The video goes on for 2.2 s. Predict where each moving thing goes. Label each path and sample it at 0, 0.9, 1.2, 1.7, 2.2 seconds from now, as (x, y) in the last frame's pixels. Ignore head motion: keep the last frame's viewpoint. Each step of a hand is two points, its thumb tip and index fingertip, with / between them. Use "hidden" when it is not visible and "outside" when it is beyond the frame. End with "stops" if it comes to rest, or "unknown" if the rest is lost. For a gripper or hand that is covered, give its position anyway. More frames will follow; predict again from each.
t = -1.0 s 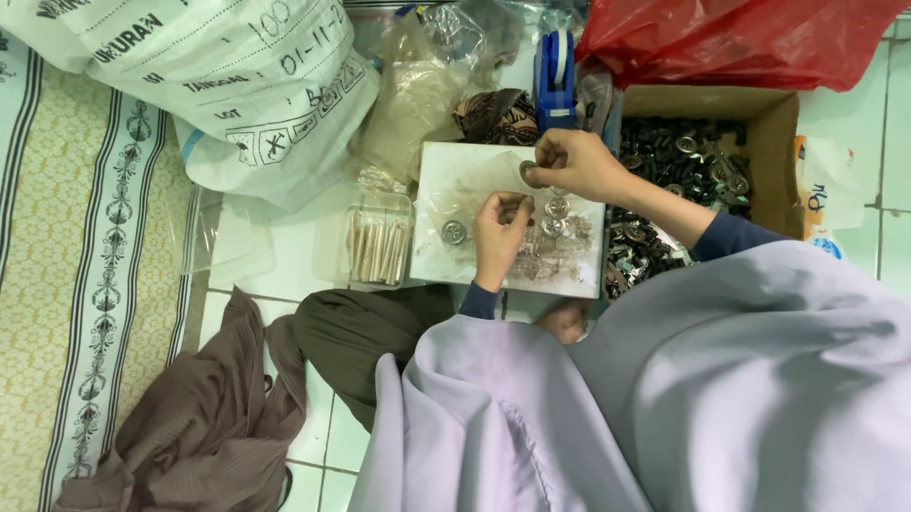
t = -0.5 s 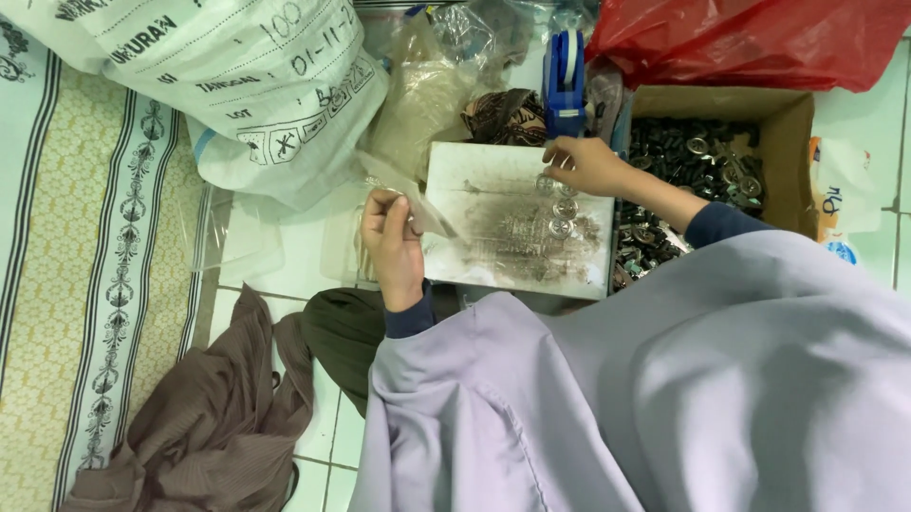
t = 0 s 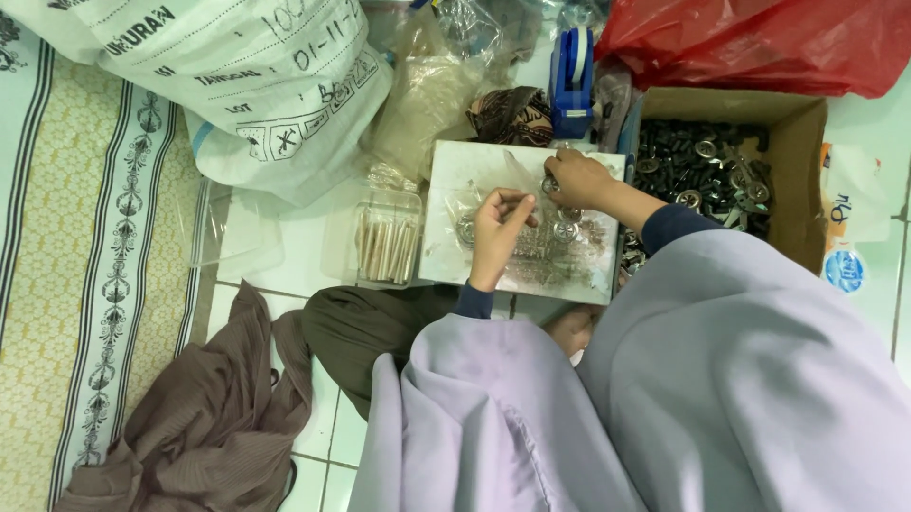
small clear plastic bag: (495, 203) (490, 211) (452, 203) (493, 187) (492, 213)
round metal buckle: (551, 185) (526, 173) hidden hidden hidden
round metal buckle: (575, 190) (575, 190) (575, 190) (577, 184) (577, 160)
left hand: (532, 199)/(528, 197) (543, 197)/(540, 196) (444, 202)/(439, 206) (518, 192)/(516, 191) (550, 198)/(548, 197)
right hand: (551, 194)/(551, 171) (532, 160)/(540, 157) (558, 161)/(559, 152) (582, 195)/(573, 168) (573, 162)/(578, 156)

